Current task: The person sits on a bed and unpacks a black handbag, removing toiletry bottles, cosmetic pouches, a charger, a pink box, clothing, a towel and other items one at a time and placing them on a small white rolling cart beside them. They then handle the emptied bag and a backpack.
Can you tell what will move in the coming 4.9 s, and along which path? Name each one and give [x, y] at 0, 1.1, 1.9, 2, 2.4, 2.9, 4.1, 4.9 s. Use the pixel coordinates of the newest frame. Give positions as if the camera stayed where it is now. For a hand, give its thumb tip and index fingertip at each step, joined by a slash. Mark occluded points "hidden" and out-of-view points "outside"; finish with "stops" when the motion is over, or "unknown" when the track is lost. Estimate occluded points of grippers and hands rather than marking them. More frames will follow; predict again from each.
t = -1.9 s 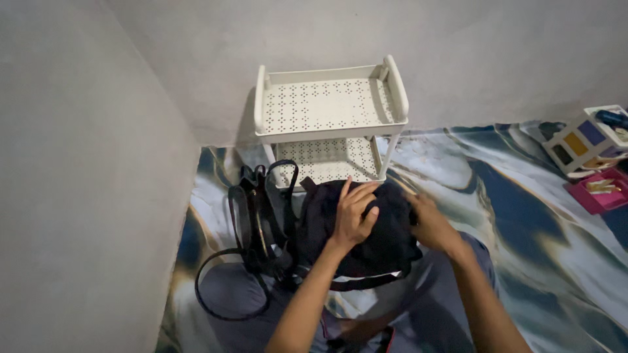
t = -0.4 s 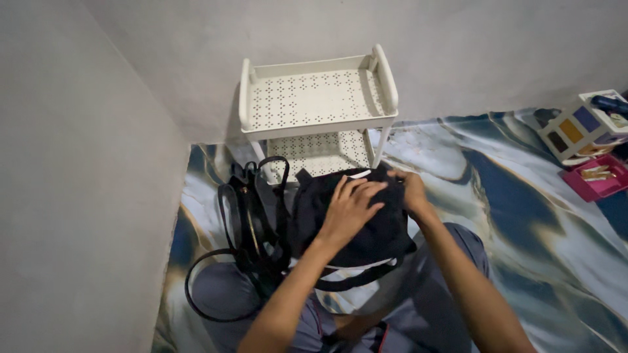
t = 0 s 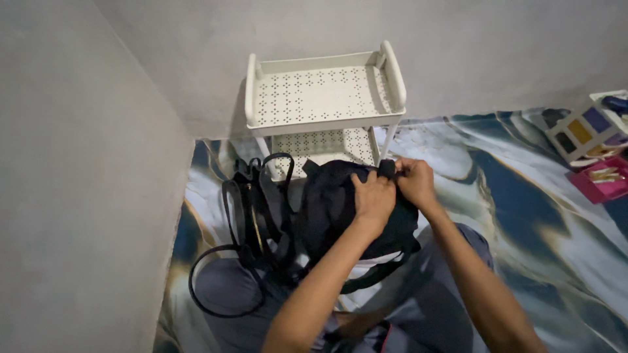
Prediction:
black fabric backpack: [355, 214] [358, 207] [352, 205] [359, 202] [374, 197] [375, 192] [387, 183] [414, 163]
black leather handbag: [257, 220] [257, 220] [257, 220] [257, 220] [257, 220] [254, 223] [271, 211] [283, 205]
left hand: [389, 184]/[388, 182] [394, 212]/[389, 160] [290, 203]/[297, 194] [295, 195]/[300, 186] [318, 195]/[315, 182] [293, 250]/[282, 246] [335, 211]/[315, 181] [415, 210]/[372, 179]
right hand: [399, 172]/[397, 168] [414, 197]/[420, 221] [413, 172]/[402, 187] [424, 171]/[412, 185] [439, 170]/[427, 182] [440, 168]/[428, 179] [437, 173]/[460, 162] [465, 128]/[458, 131]

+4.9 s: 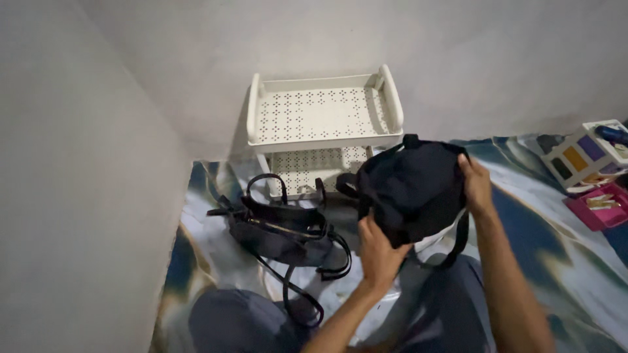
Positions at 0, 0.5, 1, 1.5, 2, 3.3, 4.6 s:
black fabric backpack: [412, 191] [413, 199] [416, 193] [430, 181] [432, 176] stops
black leather handbag: [281, 233] [281, 233] [278, 231] [312, 243] [318, 234] [316, 237] [319, 239]
left hand: [414, 239]/[371, 207] [346, 249]/[352, 220] [312, 243]/[314, 233] [357, 259]/[358, 248] [311, 185]/[319, 174] [314, 206]/[313, 208] [286, 252]/[285, 246]
right hand: [461, 158]/[454, 160] [461, 167]/[496, 160] [416, 225]/[441, 218] [461, 209]/[458, 208] [378, 228]/[386, 205] [338, 212]/[328, 210] [292, 240]/[290, 239]

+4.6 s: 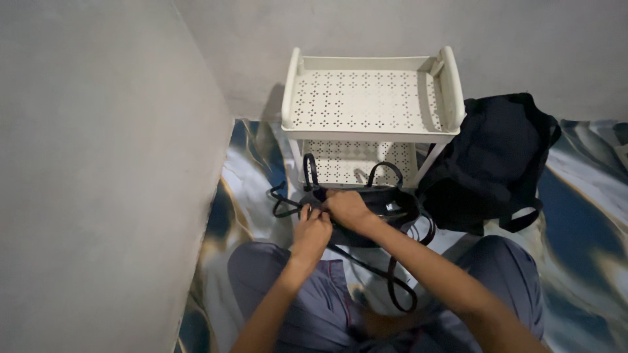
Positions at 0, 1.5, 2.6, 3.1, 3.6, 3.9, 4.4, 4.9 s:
pink polka-dot pouch: hidden [357, 222] [357, 222] [362, 222] [364, 222] [357, 211] [357, 209] hidden
left hand: [323, 224]/[322, 218] [336, 238]/[329, 226] [370, 255]/[360, 253] [354, 219]/[359, 202] [365, 232]/[367, 214] [344, 210]/[343, 207] [344, 205]/[341, 204] [351, 211]/[350, 204]
right hand: [329, 212]/[327, 211] [410, 228]/[408, 223] [380, 189]/[379, 186] [394, 237]/[384, 229] [377, 229]/[379, 221] [366, 232]/[374, 214] [359, 233]/[370, 211] [376, 230]/[374, 217]

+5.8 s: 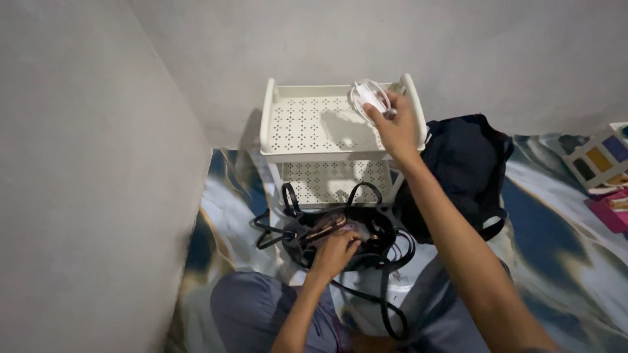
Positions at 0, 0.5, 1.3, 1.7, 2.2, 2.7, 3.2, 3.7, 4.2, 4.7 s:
white charger with cable: [370, 100] [379, 105] [374, 111] [374, 110] [377, 116] stops
white bottle with blue label: hidden hidden hidden hidden hidden hidden hidden [351, 234] [357, 225] [350, 119]
pink polka-dot pouch: hidden [342, 234] [342, 234] [342, 234] [342, 234] [347, 226] [336, 230] [336, 230] [331, 233] [325, 235]
left hand: [359, 242]/[357, 238] [355, 180]/[354, 163] [364, 156]/[369, 150] [369, 155]/[369, 146] [361, 207]/[357, 184] [343, 239]/[343, 231] [327, 237]/[328, 234] [326, 237]/[328, 234] [343, 238]/[339, 222] [341, 137]/[335, 118]
right hand: [368, 109]/[380, 99] [369, 113]/[388, 106] [367, 120]/[390, 103] [363, 123]/[387, 103] [366, 180]/[368, 171] [372, 235]/[372, 233] [356, 231]/[357, 233] [363, 239]/[361, 228] [364, 236]/[363, 215] [366, 124]/[370, 98]

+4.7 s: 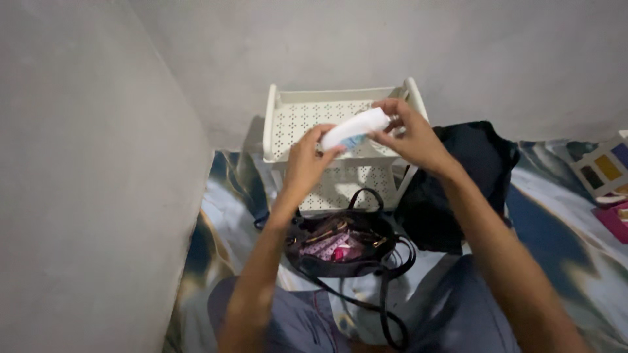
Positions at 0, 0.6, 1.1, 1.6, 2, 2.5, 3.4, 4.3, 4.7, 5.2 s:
white bottle with blue label: [354, 130] [362, 92] [370, 96] stops
small clear plastic case: hidden hidden hidden hidden hidden hidden hidden [353, 189] [339, 124] [343, 123]
left hand: [345, 148]/[340, 128] [348, 98]/[342, 86] [358, 98]/[352, 87] [361, 99]/[345, 76] [354, 204]/[355, 198] [349, 244]/[348, 235] [349, 242]/[347, 239] [348, 189]/[349, 188] [332, 134]/[333, 136] [337, 122]/[328, 119]
right hand: [371, 135]/[375, 109] [381, 92]/[383, 78] [390, 99]/[392, 85] [391, 89]/[390, 68] [364, 207]/[365, 200] [361, 242]/[362, 243] [360, 239]/[362, 239] [370, 209]/[367, 174] [360, 152]/[356, 130] [371, 142]/[374, 134]

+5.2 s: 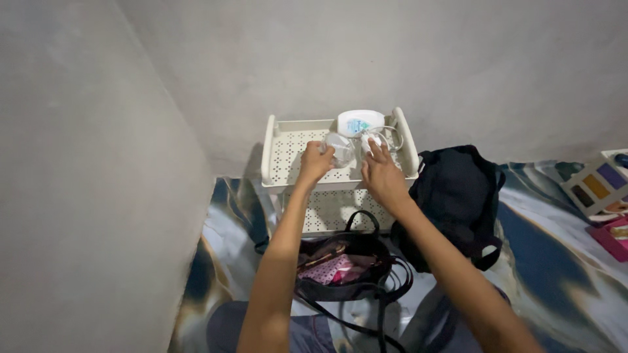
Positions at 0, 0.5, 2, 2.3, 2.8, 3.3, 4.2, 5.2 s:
black leather handbag: [341, 267] [341, 267] [344, 275] [342, 277] [339, 277] [341, 277] [340, 277] [333, 279]
small clear plastic case: [339, 149] [347, 149] [349, 157] stops
pink and white tube: hidden hidden hidden [346, 288] [347, 287] [344, 287] [369, 271] [317, 156]
pink polka-dot pouch: [327, 270] [327, 270] [344, 278] [341, 271] [340, 269] [340, 269] [338, 280] [329, 287]
left hand: [332, 149]/[324, 146] [337, 149]/[339, 157] [346, 297]/[335, 271] [329, 273]/[331, 268] [326, 268]/[328, 267] [328, 267]/[329, 267] [333, 285]/[330, 275] [340, 159]/[314, 153]
right hand: [365, 166]/[367, 158] [363, 164]/[367, 157] [370, 281]/[371, 281] [371, 286]/[373, 287] [368, 287]/[371, 285] [364, 280]/[362, 276] [400, 273]/[385, 249] [328, 177]/[341, 163]

